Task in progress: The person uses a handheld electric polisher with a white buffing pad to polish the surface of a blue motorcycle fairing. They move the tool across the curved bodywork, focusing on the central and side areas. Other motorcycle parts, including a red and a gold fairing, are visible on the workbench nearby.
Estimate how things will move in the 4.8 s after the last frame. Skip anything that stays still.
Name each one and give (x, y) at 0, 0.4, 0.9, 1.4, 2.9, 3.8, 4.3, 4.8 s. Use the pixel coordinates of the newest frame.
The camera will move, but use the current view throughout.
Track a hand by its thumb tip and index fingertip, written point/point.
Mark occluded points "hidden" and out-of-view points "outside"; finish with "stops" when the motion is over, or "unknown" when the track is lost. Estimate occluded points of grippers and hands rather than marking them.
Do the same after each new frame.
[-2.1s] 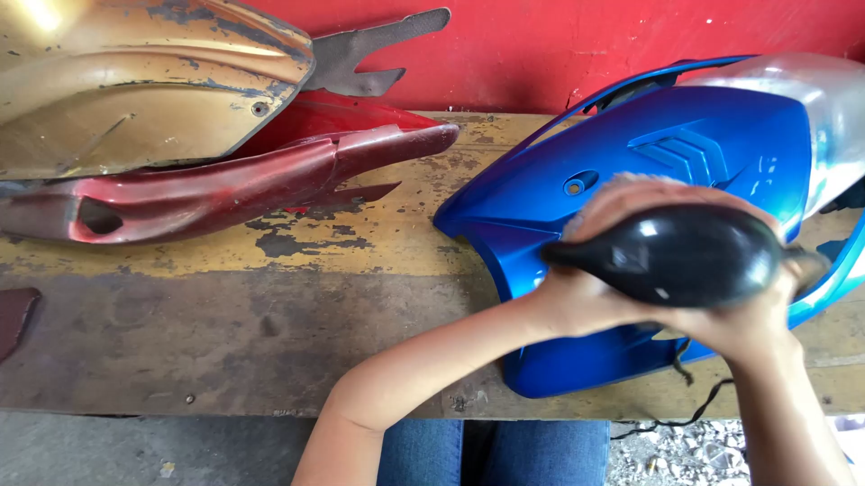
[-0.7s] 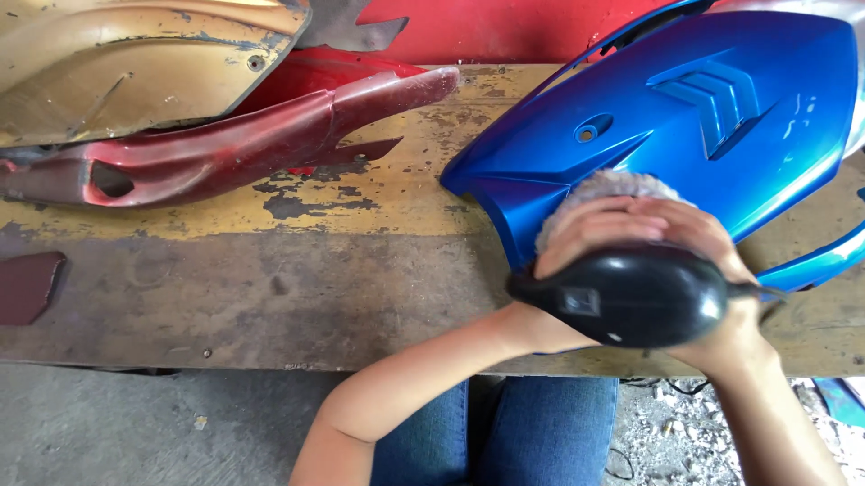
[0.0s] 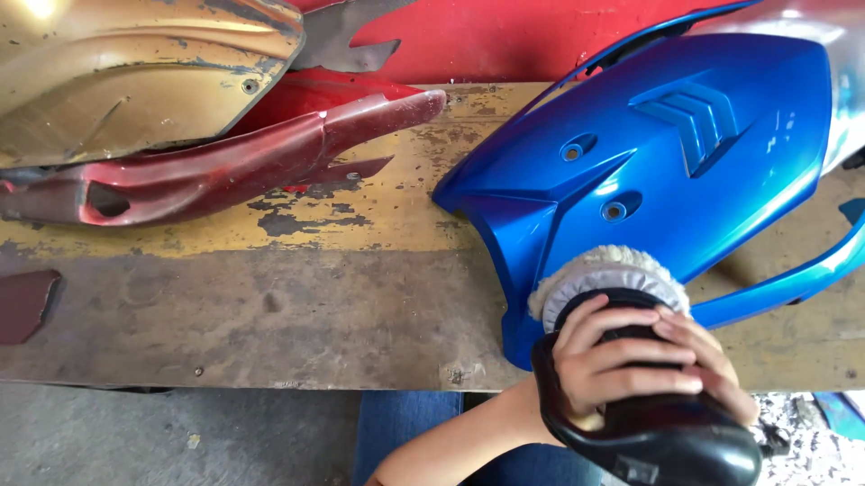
black electric polisher with white buffing pad: (635, 385) (622, 384) (628, 383) (607, 384) (695, 381) (744, 366) (761, 322) (770, 334)
left hand: (659, 402)/(682, 379) (642, 415)/(674, 412) (637, 409)/(676, 408) (608, 413)/(634, 410) (725, 438)/(767, 379) (766, 441)/(829, 363) (801, 388)/(837, 312) (794, 385)/(857, 310)
right hand: (686, 370)/(679, 332) (726, 406)/(675, 361) (714, 409)/(696, 375) (679, 426)/(659, 375) (748, 402)/(753, 386) outside unknown

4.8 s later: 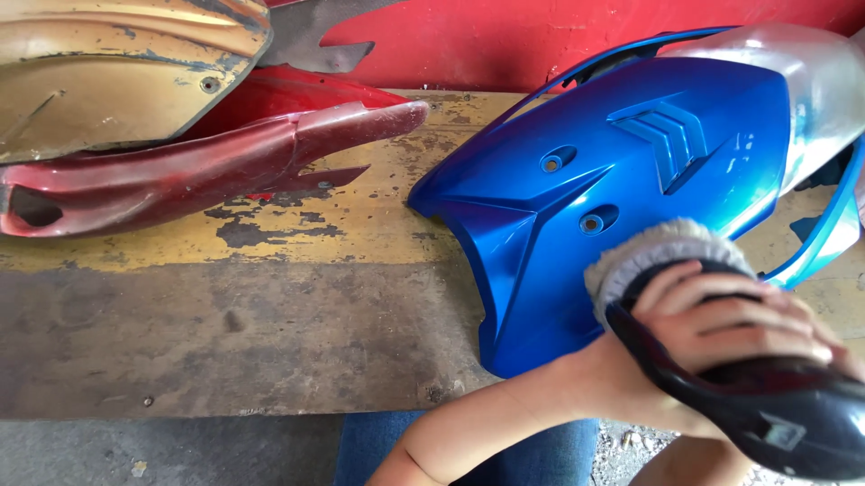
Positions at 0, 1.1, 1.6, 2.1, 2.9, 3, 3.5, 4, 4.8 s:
black electric polisher with white buffing pad: (723, 358) (664, 235) (647, 238) (638, 241) (605, 246) (617, 267) (584, 260) (571, 241) (594, 229)
left hand: (750, 414)/(808, 345) (691, 299)/(711, 182) (667, 292)/(680, 189) (658, 304)/(677, 190) (626, 307)/(641, 196) (636, 320)/(659, 212) (598, 315)/(612, 210) (588, 293)/(599, 193) (608, 277)/(620, 168)
right hand: outside/(827, 298) (637, 277)/(682, 195) (623, 278)/(646, 209) (609, 282)/(639, 204) (581, 290)/(607, 227) (591, 310)/(622, 236) (561, 302)/(586, 223) (549, 286)/(582, 210) (567, 269)/(608, 187)

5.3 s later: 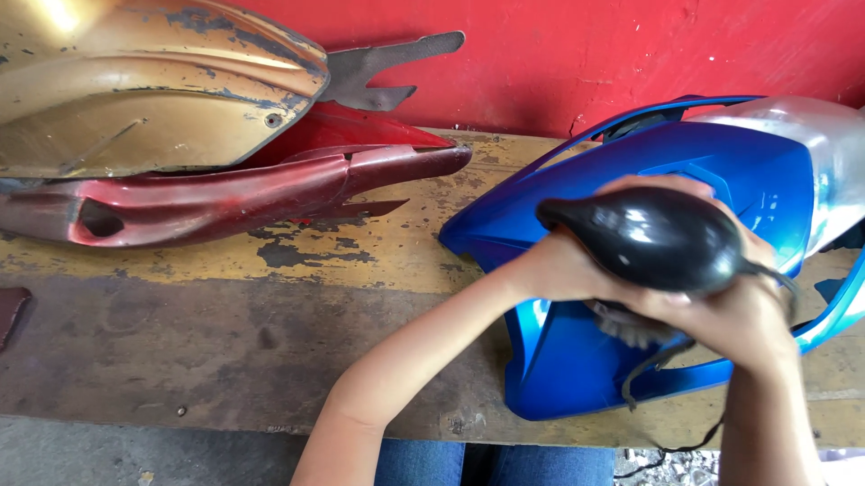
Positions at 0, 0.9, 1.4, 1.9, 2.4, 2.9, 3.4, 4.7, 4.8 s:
black electric polisher with white buffing pad: (649, 250) (671, 217) (723, 248) (761, 250) (785, 252) (777, 220) (768, 195) outside outside
left hand: (664, 299)/(677, 206) (675, 271)/(684, 204) (716, 297)/(729, 204) (752, 298)/(764, 208) (769, 302)/(789, 217) (764, 264)/(768, 196) (776, 250)/(777, 178) outside outside
right hand: (630, 289)/(669, 217) (646, 249)/(678, 211) (684, 291)/(719, 233) (712, 290)/(747, 236) (733, 294)/(768, 236) (736, 263)/(780, 199) (726, 245)/(772, 196) (817, 225)/outside (804, 219)/outside

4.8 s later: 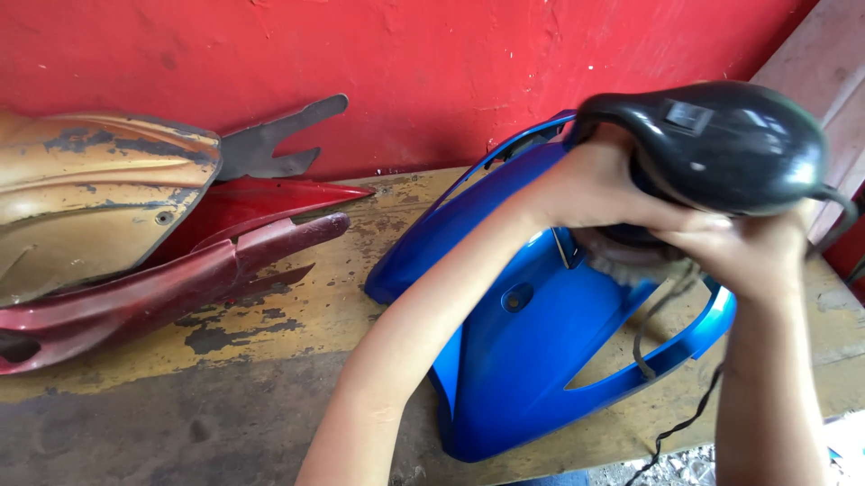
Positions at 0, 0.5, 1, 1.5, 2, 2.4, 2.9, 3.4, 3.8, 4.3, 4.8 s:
black electric polisher with white buffing pad: (696, 169) (745, 174) (770, 220) (752, 254) (696, 265) (699, 285) (686, 302) (679, 318) (624, 317) (560, 371) (570, 400)
left hand: (693, 224)/(698, 150) (739, 234)/(753, 142) (764, 276)/(792, 163) (746, 314)/(779, 203) (689, 315)/(722, 208) (684, 331)/(723, 243) (681, 346)/(712, 258) (669, 355)/(686, 290) (601, 384)/(618, 309) (568, 423)/(565, 348) (566, 414)/(574, 385)
right hand: (654, 213)/(697, 153) (688, 207)/(746, 147) (701, 251)/(769, 158) (678, 280)/(726, 209) (637, 286)/(671, 227) (637, 308)/(662, 241) (643, 314)/(666, 266) (725, 273)/(740, 240) (719, 287)/(729, 262) (588, 349)/(600, 313) (605, 373)/(611, 336)

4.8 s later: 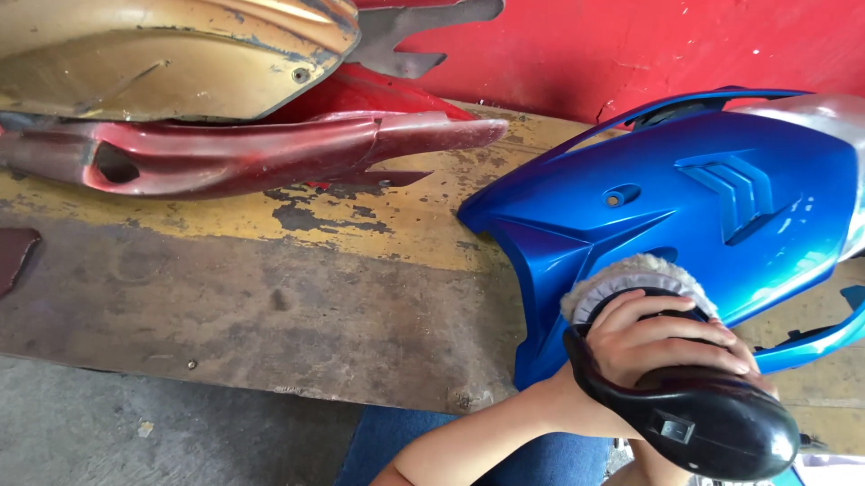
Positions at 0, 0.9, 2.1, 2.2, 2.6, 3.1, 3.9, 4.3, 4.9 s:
black electric polisher with white buffing pad: (680, 385) (642, 399) (632, 429) (620, 426) (630, 435) (621, 441) (663, 435) (673, 430) (676, 414)
left hand: (702, 397)/(726, 371) (660, 422)/(681, 405) (660, 449)/(687, 451) (648, 443)/(673, 441) (648, 466)/(680, 462) (648, 483)/(676, 478) (724, 470)/(759, 476) (738, 466)/(764, 443) (710, 421)/(720, 391)
right hand: (711, 368)/(718, 334) (715, 399)/(683, 362) (713, 444)/(694, 408) (697, 439)/(676, 400) (712, 469)/(690, 425) (707, 481)/(687, 446) (747, 462)/(709, 419) (750, 438)/(713, 396) (745, 402)/(715, 361)

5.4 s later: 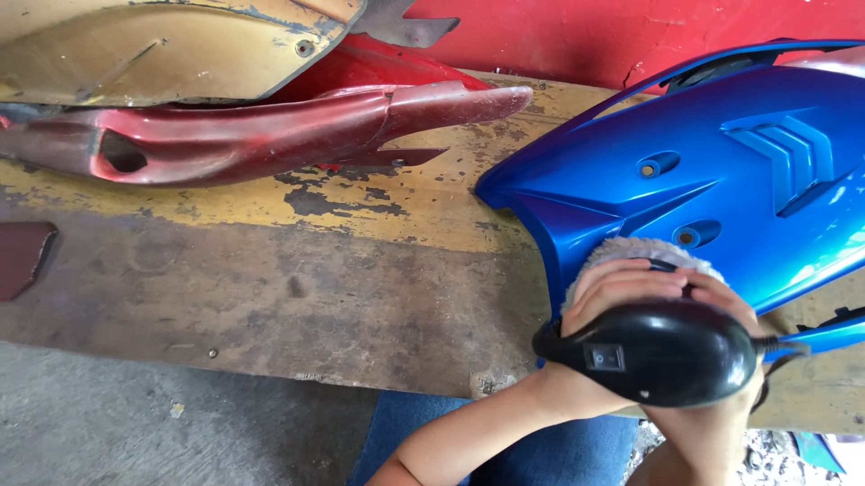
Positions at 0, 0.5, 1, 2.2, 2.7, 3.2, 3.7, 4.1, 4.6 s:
black electric polisher with white buffing pad: (655, 337) (649, 318) (686, 311) (812, 355) (777, 313) (708, 245) (746, 250) (786, 251) (742, 191)
left hand: (695, 372)/(674, 304) (692, 364)/(667, 285) (720, 351)/(699, 267) (832, 405)/outside (814, 363)/(821, 274) (756, 305)/(735, 211) (772, 307)/(755, 223) (802, 310)/(781, 223) (768, 255)/(734, 161)
right hand: (615, 359)/(699, 294) (611, 333)/(688, 272) (637, 327)/(716, 262) (745, 348)/outside (711, 326)/(832, 271) (661, 271)/(711, 230) (686, 278)/(746, 239) (716, 275)/(777, 238) (692, 231)/(767, 184)

